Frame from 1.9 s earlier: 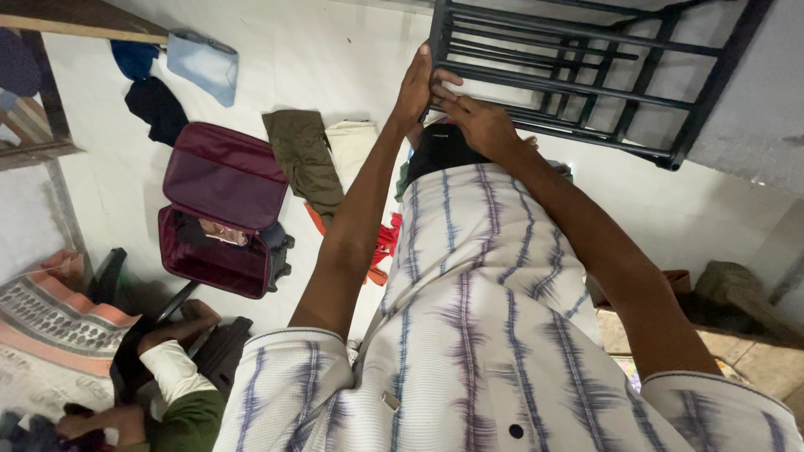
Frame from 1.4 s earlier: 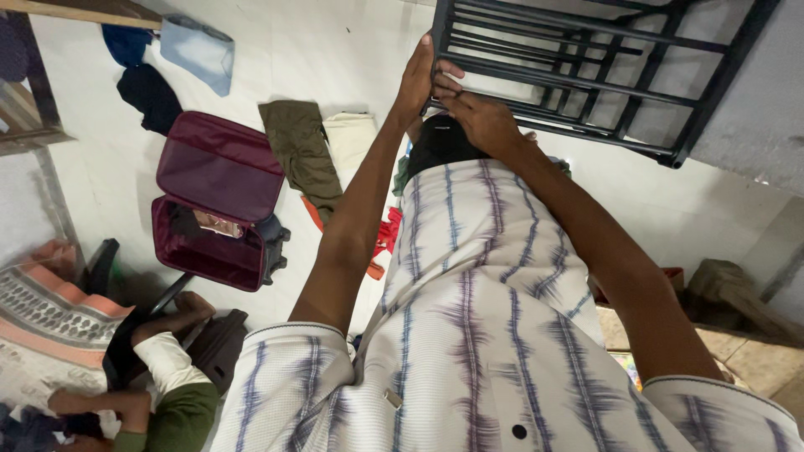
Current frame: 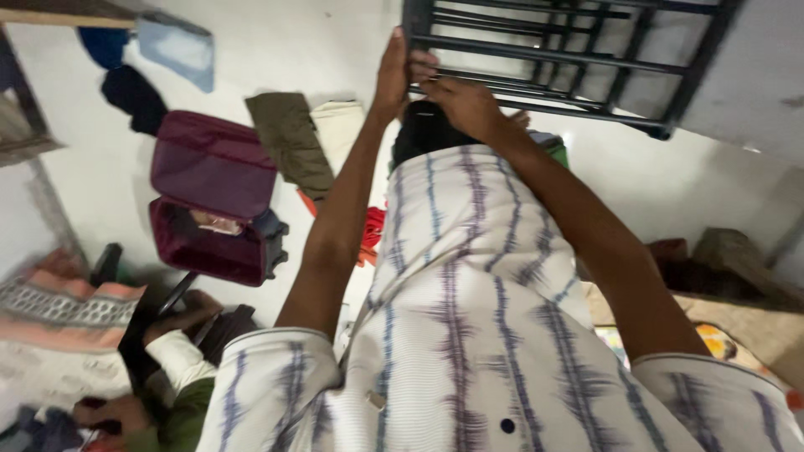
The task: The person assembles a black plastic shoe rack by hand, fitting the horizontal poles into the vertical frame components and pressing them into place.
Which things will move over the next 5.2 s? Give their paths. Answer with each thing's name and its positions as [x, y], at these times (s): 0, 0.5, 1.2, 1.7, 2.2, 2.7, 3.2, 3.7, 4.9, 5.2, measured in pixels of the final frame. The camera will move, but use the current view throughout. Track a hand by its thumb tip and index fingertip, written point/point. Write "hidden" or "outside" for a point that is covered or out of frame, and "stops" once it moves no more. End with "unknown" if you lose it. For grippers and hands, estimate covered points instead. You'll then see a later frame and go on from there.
black plastic shoe rack: [559, 40] [558, 42] [562, 42] [561, 40] [564, 42] [565, 45] [564, 41] [564, 34] [545, 14] [545, 19]
black rack pole: [553, 56] [547, 54] [551, 55] [549, 54] [552, 58] [553, 57] [552, 55] [555, 57] [539, 46] [539, 46]
left hand: [393, 32]/[421, 38] [390, 31]/[416, 19] [391, 31]/[418, 19] [391, 30]/[418, 19] [384, 34]/[417, 21] [388, 32]/[420, 23] [388, 33]/[423, 30] [391, 31]/[429, 38] outside outside
right hand: [437, 101]/[422, 85] [430, 99]/[419, 85] [432, 101]/[419, 82] [430, 101]/[418, 84] [431, 106]/[434, 89] [433, 105]/[434, 90] [429, 103]/[430, 87] [426, 101]/[426, 74] [730, 15]/outside outside

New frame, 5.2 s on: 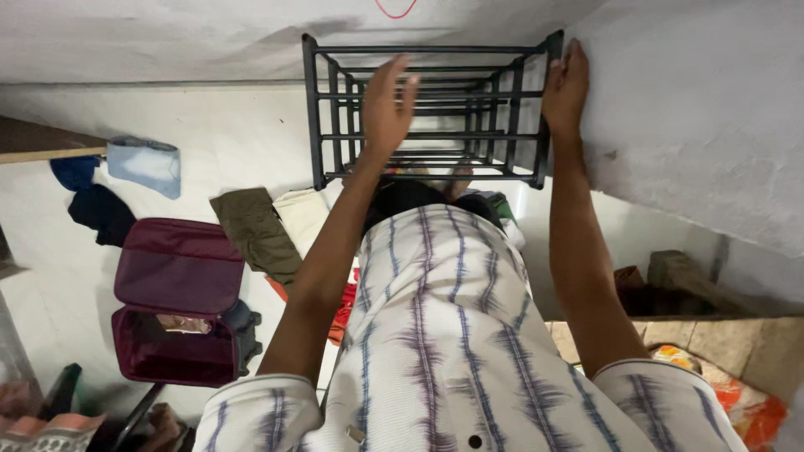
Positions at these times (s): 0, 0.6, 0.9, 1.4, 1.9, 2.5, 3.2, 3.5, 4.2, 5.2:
left hand: [412, 78]/[404, 56] [527, 62]/[531, 49] [529, 52]/[537, 44] [532, 51]/[539, 43] [368, 92]/[358, 72] [299, 99]/[305, 83] [295, 82]/[302, 67] [291, 44]/[316, 43] [288, 34]/[315, 40] [273, 52]/[307, 61]
right hand: [560, 62]/[572, 41] [553, 63]/[562, 40] [551, 64]/[560, 40] [548, 63]/[556, 41] [543, 68]/[555, 44] [554, 65]/[558, 47] [571, 55]/[558, 38] [570, 30]/[543, 35] [554, 40]/[536, 42] [567, 39]/[543, 38]

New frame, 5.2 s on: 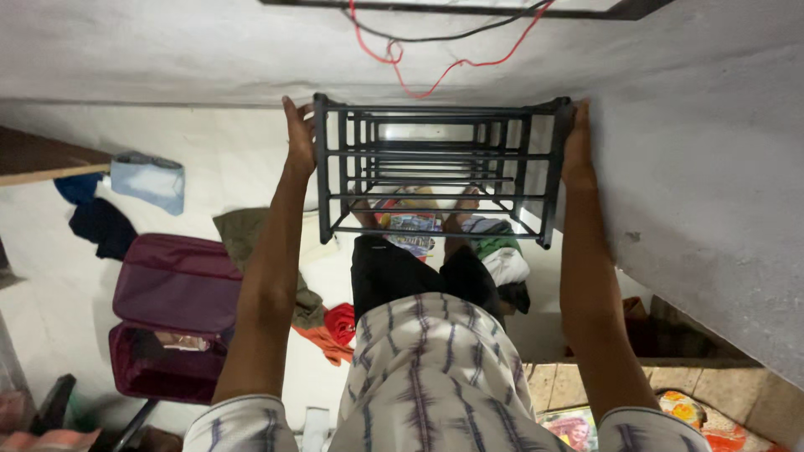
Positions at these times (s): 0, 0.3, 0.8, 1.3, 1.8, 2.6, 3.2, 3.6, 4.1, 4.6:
black plastic shoe rack: [440, 169] [435, 174] [444, 174] [447, 173] [452, 174] [451, 182] stops
left hand: [286, 102]/[319, 106] [272, 130]/[303, 129] [325, 191]/[330, 188] [327, 199]/[333, 195] [327, 200]/[330, 193] [332, 240]/[330, 223] [333, 240]/[332, 223] stops
right hand: [585, 103]/[559, 96] [590, 125]/[582, 112] [367, 201]/[370, 177] [348, 208]/[338, 201] [358, 201]/[342, 192] [348, 244]/[338, 231] [350, 242]/[334, 234] [350, 243]/[337, 233] [352, 244]/[340, 234] [351, 243]/[344, 232]

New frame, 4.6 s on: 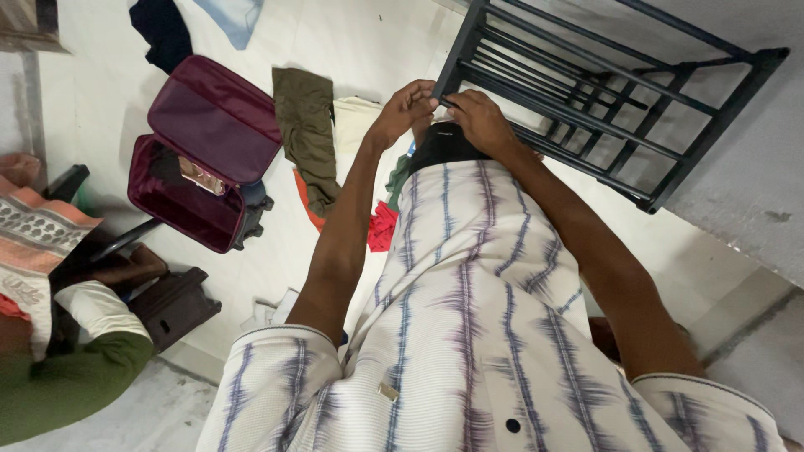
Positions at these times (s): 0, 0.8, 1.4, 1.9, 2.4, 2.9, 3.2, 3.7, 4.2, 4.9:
black plastic shoe rack: [598, 85] [598, 83] [582, 85] [581, 82] [586, 86] [593, 96] [596, 99] [585, 95] [586, 79] [586, 78]
left hand: [434, 102]/[440, 90] [438, 75]/[455, 69] [457, 48]/[458, 45] [465, 48]/[465, 50] [464, 52]/[461, 59] [461, 56]/[459, 67] [463, 56]/[462, 67] [438, 48]/[455, 68] [446, 63]/[457, 63] [439, 68]/[459, 59]
right hand: [451, 111]/[449, 96] [452, 114]/[452, 101] [481, 74]/[489, 47] [477, 77]/[472, 56] [481, 77]/[464, 57] [481, 80]/[461, 60] [483, 79]/[466, 64] [468, 86]/[467, 73] [475, 81]/[475, 55] [637, 151]/[662, 143]

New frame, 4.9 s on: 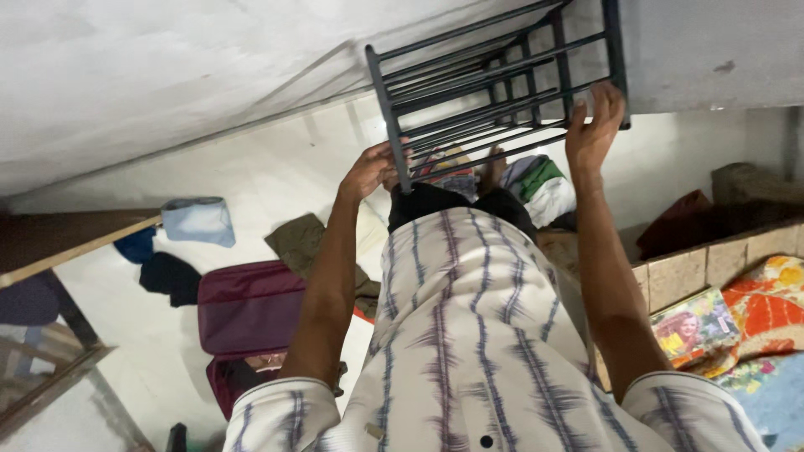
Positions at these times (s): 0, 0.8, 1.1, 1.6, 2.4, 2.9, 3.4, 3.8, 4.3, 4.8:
black plastic shoe rack: [502, 85] [487, 95] [493, 98] [488, 97] [487, 80] [479, 80] [492, 77] [497, 75] [500, 93] [500, 93]
black rack pole: [505, 108] [505, 108] [505, 108] [505, 108] [502, 101] [494, 107] [493, 112] [535, 90] [446, 91] [474, 181]
left hand: [396, 158]/[403, 141] [401, 155]/[405, 141] [405, 157]/[409, 144] [391, 152]/[402, 144] [530, 127]/[533, 89] [577, 86]/[566, 86] [548, 97]/[535, 102] [569, 84]/[569, 77] [373, 66]/[378, 52] [375, 194]/[379, 178]
right hand: [584, 100]/[597, 83] [624, 86]/[614, 85] [623, 93]/[621, 97] [618, 88]/[613, 77] [603, 83]/[604, 90] [607, 86]/[614, 67] [622, 80]/[623, 70] [623, 79]/[628, 65] [616, 136]/[639, 126] [611, 182]/[587, 168]

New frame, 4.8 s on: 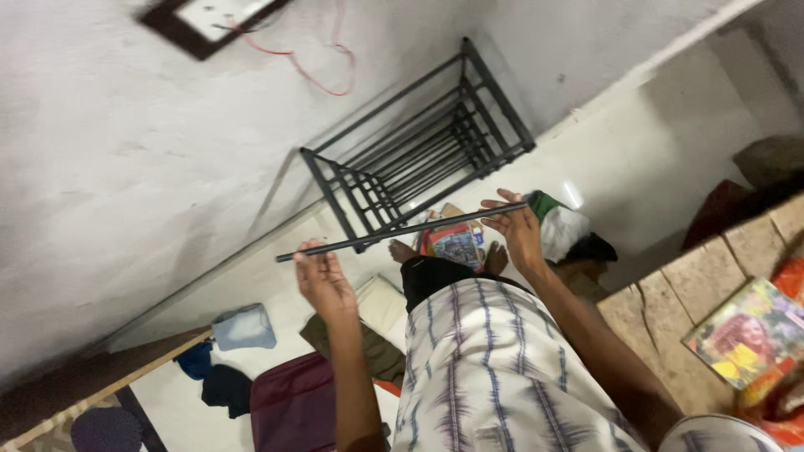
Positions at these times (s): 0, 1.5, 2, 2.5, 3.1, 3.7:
black rack pole: [402, 231] [684, 307] [680, 312] [680, 312] [680, 312] hidden
left hand: [296, 260]/[303, 247] [461, 260]/[465, 257] [432, 282]/[436, 278] [391, 296]/[396, 294] [423, 273]/[427, 269] [482, 169]/[473, 152]
right hand: [518, 199]/[500, 194] [667, 345]/[651, 335] [605, 289]/[597, 294] [513, 271]/[509, 275] [502, 259]/[495, 255] [542, 154]/[538, 137]

